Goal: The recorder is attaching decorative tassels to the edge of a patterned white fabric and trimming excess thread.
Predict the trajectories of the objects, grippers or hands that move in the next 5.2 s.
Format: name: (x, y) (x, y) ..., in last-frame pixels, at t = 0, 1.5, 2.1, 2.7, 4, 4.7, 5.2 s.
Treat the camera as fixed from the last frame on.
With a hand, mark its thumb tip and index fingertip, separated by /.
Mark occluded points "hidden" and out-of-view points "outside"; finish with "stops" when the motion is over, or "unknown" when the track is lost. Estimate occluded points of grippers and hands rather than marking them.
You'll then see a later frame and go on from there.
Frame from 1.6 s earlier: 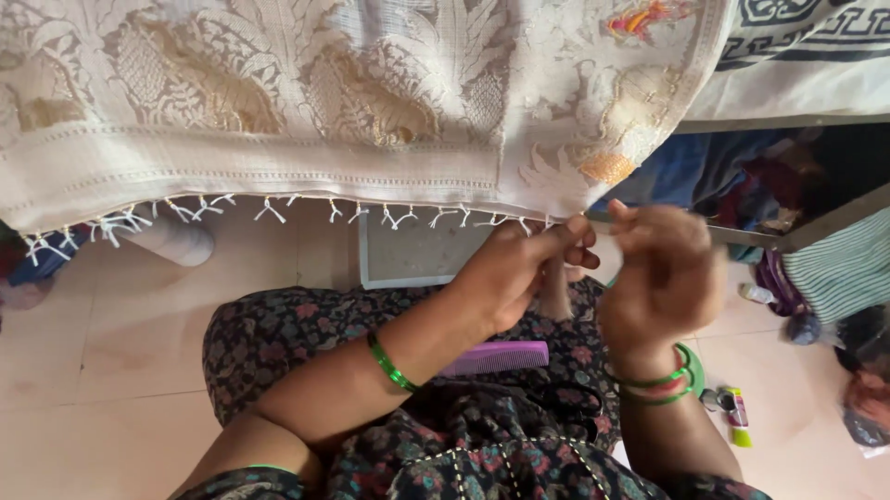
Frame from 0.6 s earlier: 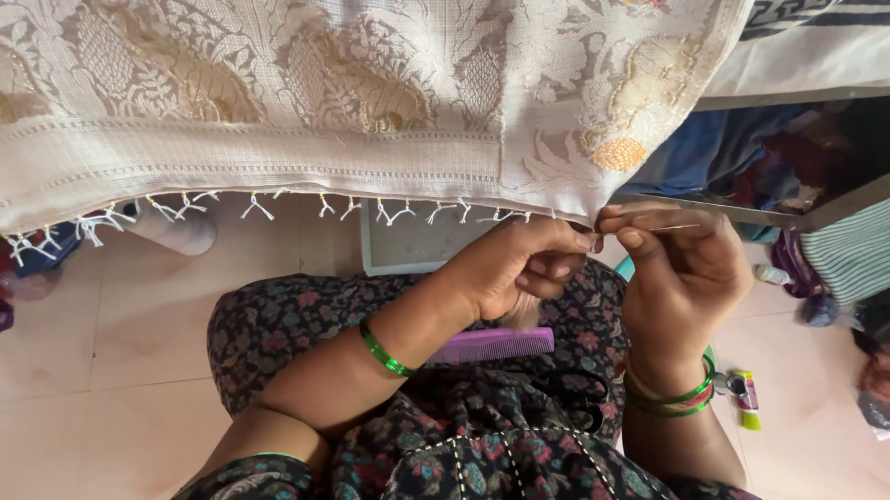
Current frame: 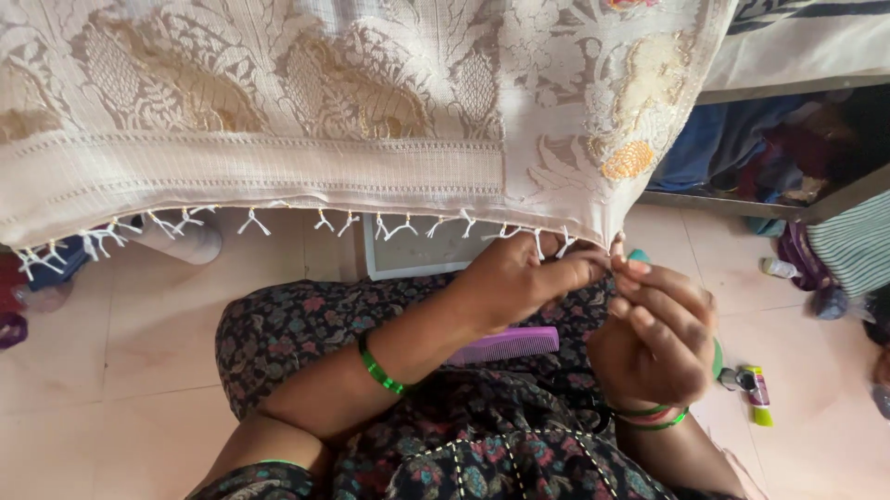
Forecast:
white patterned fabric: (382, 111) (399, 100) (383, 93) (391, 117) (371, 112) (375, 104) (357, 84)
pink plastic comb: (503, 344) (503, 344) (503, 344) (503, 344) (638, 295) (592, 327) (498, 334)
pale pink tassel thread bundle: hidden (618, 271) (546, 233) (551, 266) (544, 264) (538, 252) hidden
left hand: (588, 267)/(602, 255) (576, 244)/(589, 229) (548, 230)/(560, 241) (575, 217)/(594, 220) (569, 226)/(570, 238) (555, 223)/(561, 232) (542, 250)/(536, 237)
right hand: (669, 284)/(668, 281) (768, 310)/(760, 301) (592, 224)/(573, 219) (585, 233)/(561, 232) (641, 296)/(635, 281) (608, 345)/(602, 326) (560, 212)/(541, 224)

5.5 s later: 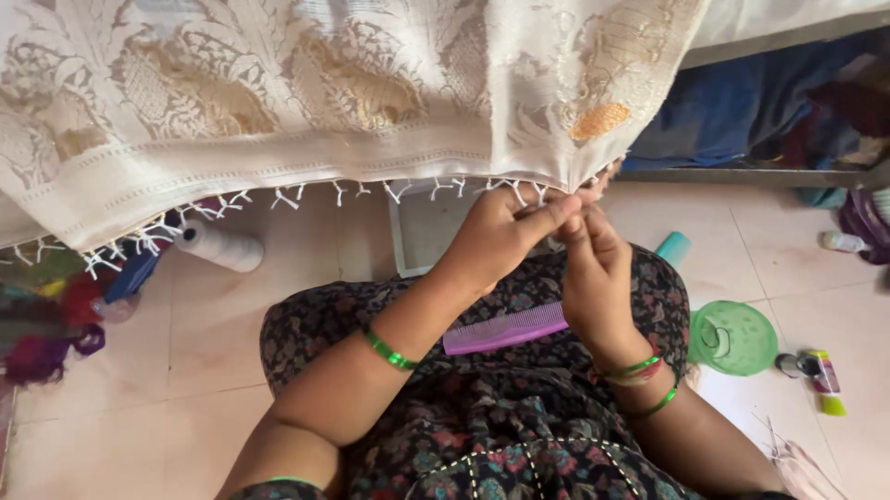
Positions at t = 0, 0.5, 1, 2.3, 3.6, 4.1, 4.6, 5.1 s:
white patterned fabric: (362, 94) (348, 90) (363, 98) (368, 93) (365, 107) (366, 110) (363, 114) (356, 120)
pale pink tassel thread bundle: hidden hidden hidden hidden hidden (546, 205) (544, 209) (517, 225)
left hand: (563, 203)/(573, 206) (550, 228)/(550, 218) (565, 214)/(576, 207) (551, 187)/(549, 177) (542, 202)/(559, 201) (537, 192)/(555, 194) stops
right hand: (572, 218)/(552, 221) (562, 185)/(549, 199) (570, 220)/(552, 232) (715, 350)/(706, 344) (542, 260)/(529, 209) (553, 289)/(564, 229) (543, 253)/(546, 221) (520, 273)/(531, 227)

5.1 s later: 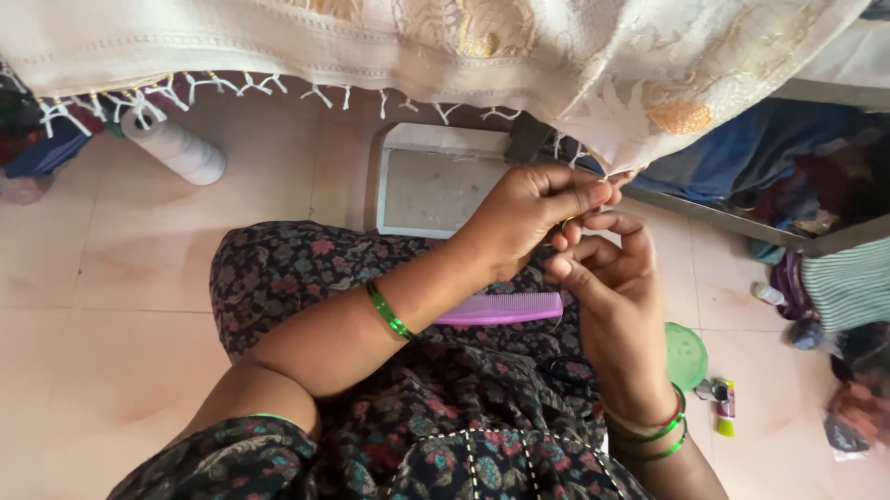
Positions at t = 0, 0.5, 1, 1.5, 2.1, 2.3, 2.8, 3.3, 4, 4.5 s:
white patterned fabric: (445, 56) (416, 53) (422, 15) (432, 37) (429, 21) (449, 11) (421, 22) (438, 11) (442, 21) (429, 31)
pale pink tassel thread bundle: (569, 216) (534, 224) (528, 225) (523, 225) hidden hidden hidden hidden (574, 184) (565, 183)
left hand: (598, 190)/(611, 197) (573, 206)/(577, 203) (538, 159)/(545, 148) (561, 178)/(565, 181) (553, 175)/(553, 166) (548, 171)/(550, 163) (554, 182)/(564, 177) (556, 176)/(557, 170) (580, 187)/(568, 184) (567, 151)/(556, 175)
right hand: (565, 263)/(588, 222) (616, 172)/(609, 163) (541, 117)/(537, 117) (575, 174)/(579, 147) (578, 182)/(563, 174) (568, 137)/(554, 132) (589, 191)/(586, 175) (584, 147)/(563, 139) (594, 181)/(589, 181) (591, 171)/(585, 176)

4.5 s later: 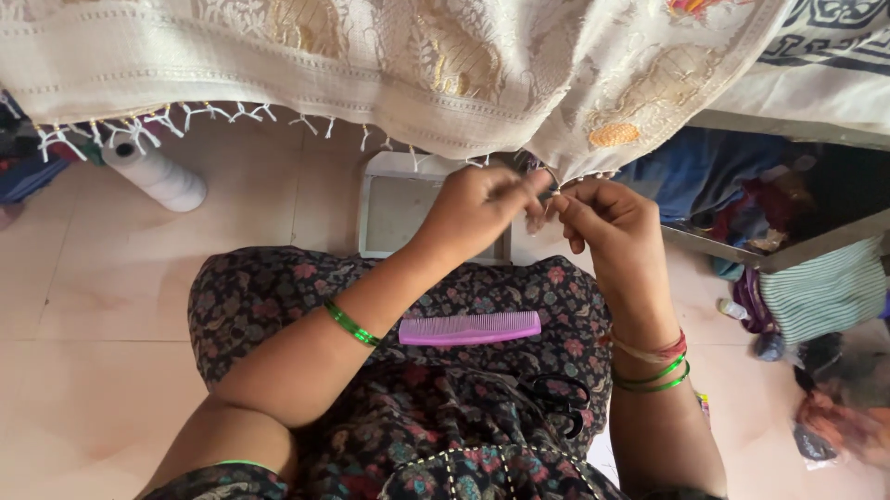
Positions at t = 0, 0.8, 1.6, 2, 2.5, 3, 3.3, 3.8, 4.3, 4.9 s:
white patterned fabric: (403, 72) (411, 60) (410, 63) (402, 77) (404, 79) (417, 90) (419, 87) (418, 78) stops
left hand: (538, 181)/(530, 203) (549, 216)/(542, 213) (545, 210)/(545, 207) (537, 209)/(538, 193) (538, 223)/(535, 217) (557, 248)/(550, 236) (559, 221)/(545, 196) (560, 214)/(555, 202) (540, 219)/(531, 191) (540, 211)/(542, 195)
right hand: (561, 200)/(556, 203) (559, 203)/(563, 200) (563, 206)/(561, 193) (559, 205)/(553, 192) (578, 197)/(576, 195) (568, 221)/(572, 220) (572, 220)/(570, 215) (572, 215)/(574, 210) stops

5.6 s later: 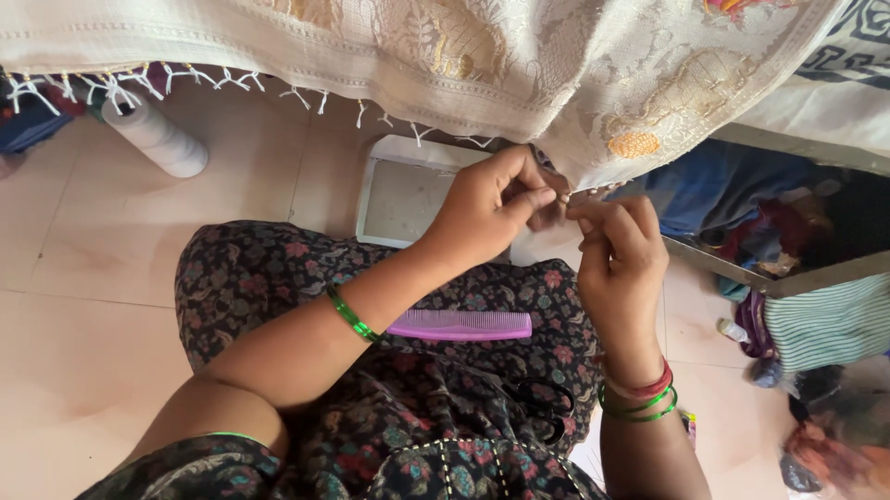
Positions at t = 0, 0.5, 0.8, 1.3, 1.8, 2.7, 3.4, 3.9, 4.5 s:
black-handled scissors: (542, 401) (542, 401) (542, 401) (542, 401) (542, 401) (542, 401) (542, 401) (555, 400) (565, 399)
pale pink tassel thread bundle: (551, 211) hidden hidden hidden hidden hidden (556, 209) (564, 190) (574, 159)
left hand: (550, 194)/(540, 194) (564, 214)/(565, 205) (556, 204)/(556, 200) (549, 203)/(535, 194) (566, 218)/(556, 207) (551, 201)/(544, 200) (540, 222)/(536, 220) (555, 202)/(548, 202) (559, 160)/(550, 164)
right hand: (596, 225)/(576, 210) (582, 223)/(584, 213) (576, 196)/(593, 174) (566, 203)/(561, 182) (580, 222)/(581, 206) (588, 225)/(603, 225) (544, 236)/(550, 235) (531, 396)/(528, 388) (589, 452)/(578, 421)

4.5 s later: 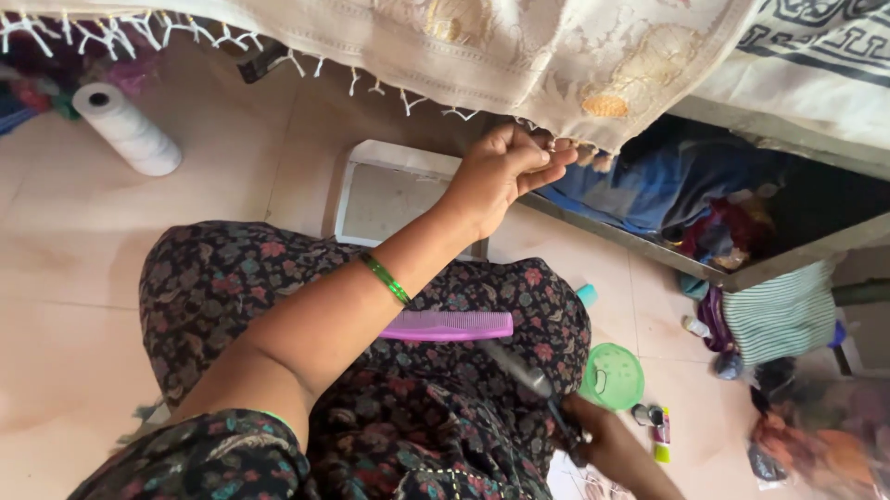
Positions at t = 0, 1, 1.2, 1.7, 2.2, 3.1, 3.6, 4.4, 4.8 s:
white patterned fabric: (431, 53) (431, 41) (428, 36) (428, 41) (430, 45) (422, 47) (415, 6) stops
black-handled scissors: (542, 389) (600, 282) (630, 277) (652, 267) (636, 253) (600, 215) (550, 332) hidden hidden
pale pink tassel thread bundle: (553, 150) (525, 157) (532, 157) (549, 156) (539, 161) (529, 167) (454, 192) (441, 221) hidden
left hand: (539, 151)/(531, 154) (519, 133)/(522, 144) (547, 137)/(546, 146) (548, 145)/(558, 154) (532, 168)/(542, 171) (523, 176)/(529, 185) (450, 192)/(460, 197) (421, 216)/(427, 212) (486, 266)/(484, 251)
right hand: (566, 440)/(554, 410) (592, 343)/(609, 338) (622, 340)/(634, 332) (647, 326)/(669, 316) (630, 308)/(661, 286) (605, 278)/(653, 254) (551, 375)/(565, 351) (488, 246)/(484, 244) (498, 240)/(501, 238)

